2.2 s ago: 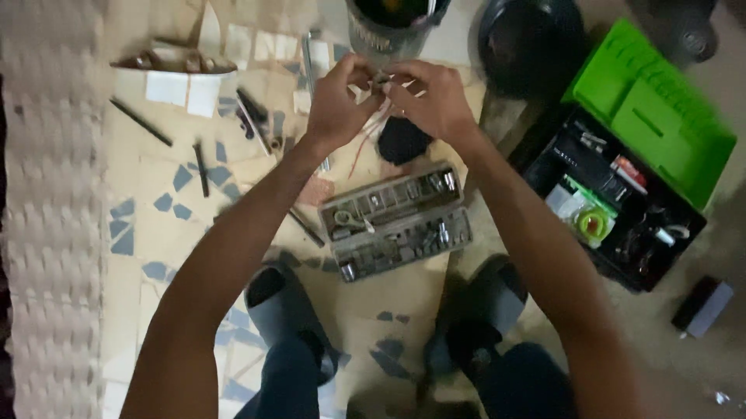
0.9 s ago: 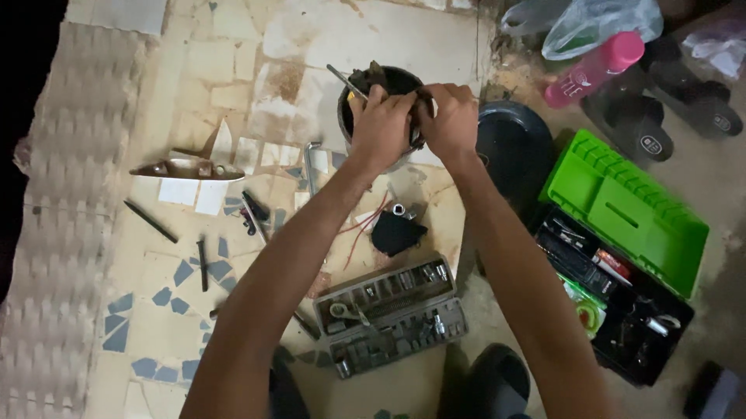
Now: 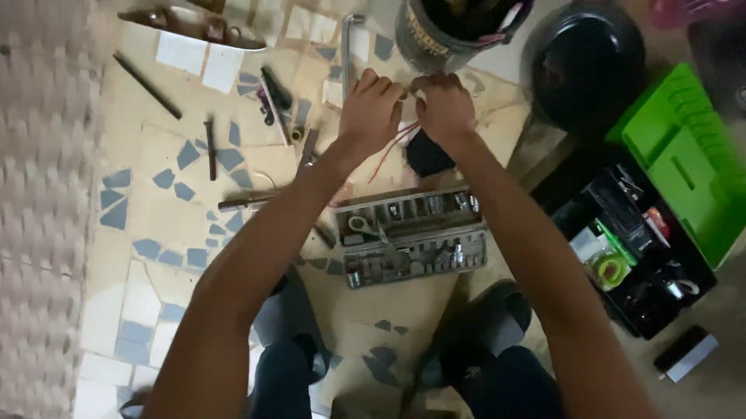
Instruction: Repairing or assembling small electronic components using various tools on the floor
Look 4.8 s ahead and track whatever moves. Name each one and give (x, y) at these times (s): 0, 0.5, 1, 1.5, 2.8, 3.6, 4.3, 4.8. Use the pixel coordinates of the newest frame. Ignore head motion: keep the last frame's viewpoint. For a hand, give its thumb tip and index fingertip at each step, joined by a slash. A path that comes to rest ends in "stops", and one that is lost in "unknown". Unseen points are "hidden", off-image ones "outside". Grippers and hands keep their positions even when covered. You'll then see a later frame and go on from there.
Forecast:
black cloth: (427, 155) (427, 155) (427, 155) (434, 147) (402, 167) (406, 146) (406, 147) (413, 159)
left hand: (400, 103)/(400, 101) (386, 119)/(387, 111) (411, 139)/(411, 125) (432, 152)/(425, 149) (403, 166)/(402, 158) (417, 174)/(409, 152) (416, 169)/(408, 146) (412, 166)/(415, 152)
right hand: (422, 100)/(415, 88) (417, 91)/(409, 91) (419, 101)/(418, 103) (457, 154)/(458, 151) (423, 175)/(418, 170) (418, 169)/(416, 167) (426, 168)/(422, 169) (421, 175)/(433, 139)

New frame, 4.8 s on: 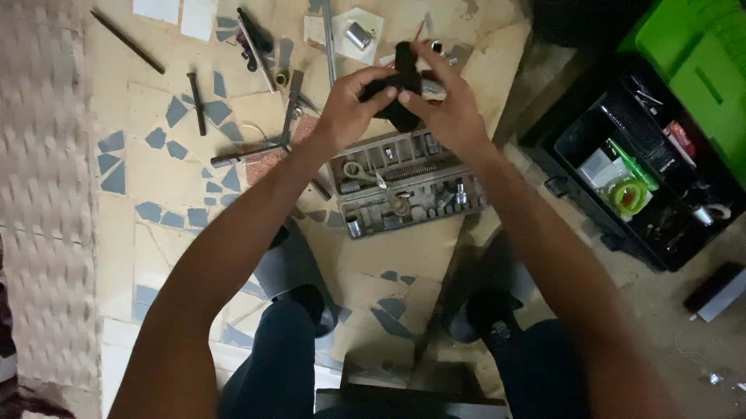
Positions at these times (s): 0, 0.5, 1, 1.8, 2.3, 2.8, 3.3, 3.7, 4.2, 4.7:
black cloth: (399, 88) (412, 102) (400, 110) (407, 111) (400, 120) (410, 88) (423, 64) (454, 49) (474, 62) (479, 63)
left hand: (395, 89)/(398, 75) (395, 75)/(400, 64) (400, 81)/(403, 70) (402, 95)/(397, 81) (397, 100)/(403, 87) (406, 70)/(405, 57) (353, 46)/(350, 41) (376, 44)/(369, 19) (446, 67)/(442, 57) (594, 88)/(602, 71)
right hand: (403, 93)/(411, 49) (414, 78)/(413, 68) (409, 86)/(405, 79) (411, 87)/(407, 77) (400, 92)/(401, 81) (419, 59)/(416, 54) (447, 36)/(443, 29) (487, 20)/(484, 26) (510, 55)/(504, 53) (647, 79)/(634, 80)

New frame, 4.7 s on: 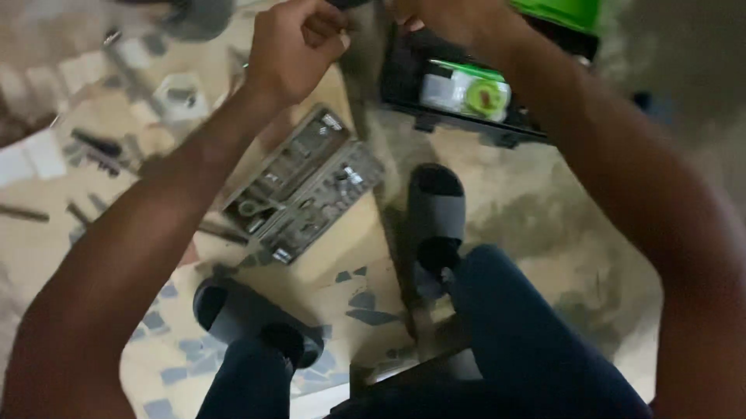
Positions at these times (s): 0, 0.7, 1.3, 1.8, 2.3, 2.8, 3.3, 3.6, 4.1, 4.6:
left hand: (345, 39)/(341, 21) (528, 108)/(530, 100) (517, 112)/(517, 104) (410, 100)/(408, 97) (261, 116)/(262, 106) (269, 116)/(269, 107) (268, 108)/(263, 102) (254, 116)/(247, 116) (160, 37)/(158, 47) outside
right hand: (387, 4)/(385, 10) (562, 93)/(559, 97) (539, 102)/(529, 106) (445, 105)/(439, 105) (295, 105)/(289, 105) (283, 107)/(284, 97) (305, 97)/(302, 93) (284, 91)/(293, 93) (180, 29)/(184, 29) outside

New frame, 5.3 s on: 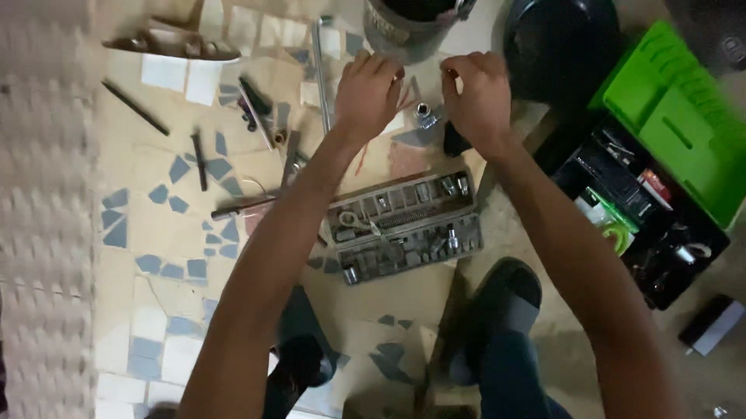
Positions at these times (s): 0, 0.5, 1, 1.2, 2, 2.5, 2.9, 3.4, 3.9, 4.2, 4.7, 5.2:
left hand: (398, 79)/(399, 76) (403, 106)/(402, 90) (405, 105)/(408, 88) (410, 91)/(408, 85) (423, 7)/(415, 1) (402, 21)/(397, 13) (402, 26)/(394, 20) (353, 92)/(354, 93) (332, 139)/(323, 138) (337, 147)/(327, 141) (341, 145)/(333, 142) (266, 128)/(254, 131)
right hand: (447, 70)/(444, 66) (425, 97)/(417, 75) (421, 91)/(417, 86) (423, 83)/(418, 84) outside/(440, 9) (430, 3)/outside outside/(428, 1) (381, 67)/(379, 72) (366, 133)/(361, 131) (347, 143)/(348, 143) (355, 133)/(363, 135) (285, 121)/(269, 111)

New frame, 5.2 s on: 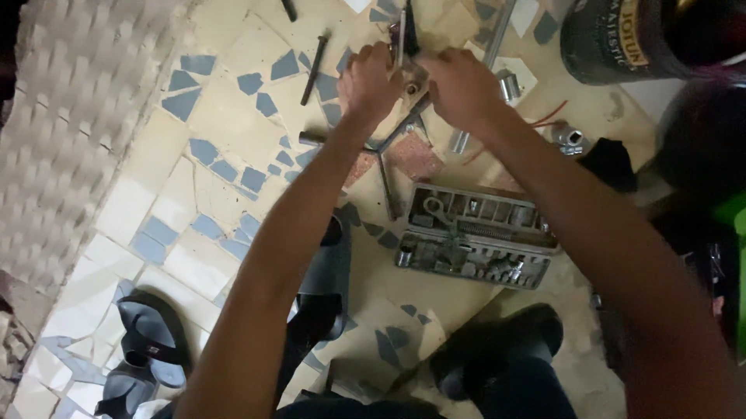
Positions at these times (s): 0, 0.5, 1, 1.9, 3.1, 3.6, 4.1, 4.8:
black cloth: (607, 166) (607, 166) (607, 166) (603, 167) (568, 170) stops
short black rod tool: (411, 29) (441, 35) (469, 64) (643, 154) (708, 107) hidden hidden hidden
left hand: (396, 72)/(384, 69) (393, 81)/(388, 80) (488, 78)/(485, 78) (600, 187)/(600, 162) (716, 105)/(717, 73) (564, 110)/(557, 100) (512, 99)/(510, 93) (379, 72)/(388, 43)
right hand: (431, 80)/(417, 59) (439, 80)/(432, 51) (490, 96)/(487, 89) (614, 178)/(616, 174) (713, 125)/(718, 113) (695, 56)/(702, 64) (591, 83)/(587, 82) (420, 86)/(414, 84)

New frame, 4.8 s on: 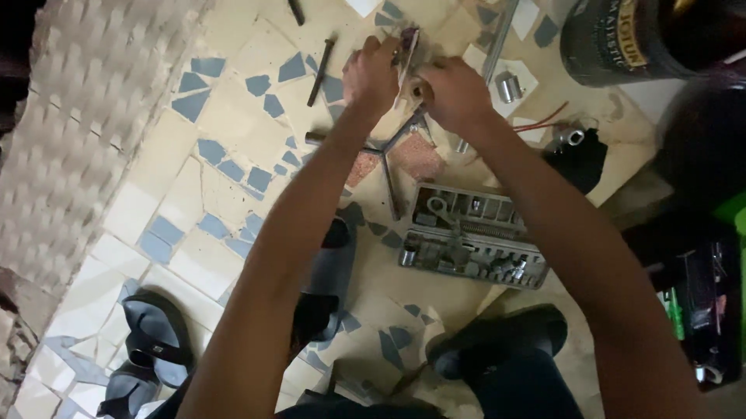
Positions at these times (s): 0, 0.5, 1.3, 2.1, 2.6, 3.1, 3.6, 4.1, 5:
thin silver rod: (408, 62) (409, 63) (400, 76) (640, 134) outside outside (698, 32) hidden hidden
small dark metal fitting: (395, 57) (387, 63) (368, 49) (625, 89) hidden hidden hidden hidden hidden
left hand: (386, 72)/(395, 44) (391, 69)/(383, 60) (379, 50)/(380, 40) (651, 96)/(656, 86) (665, 42)/(711, 37) (649, 47)/(662, 26) (583, 21)/(588, 17) (475, 16)/(481, 14) (271, 61)/(284, 56)
right hand: (427, 85)/(421, 83) (413, 86)/(402, 70) (425, 83)/(404, 69) (638, 124)/(707, 64) outside outside (729, 22)/(734, 11) (538, 0)/(530, 10) (311, 38)/(297, 25)

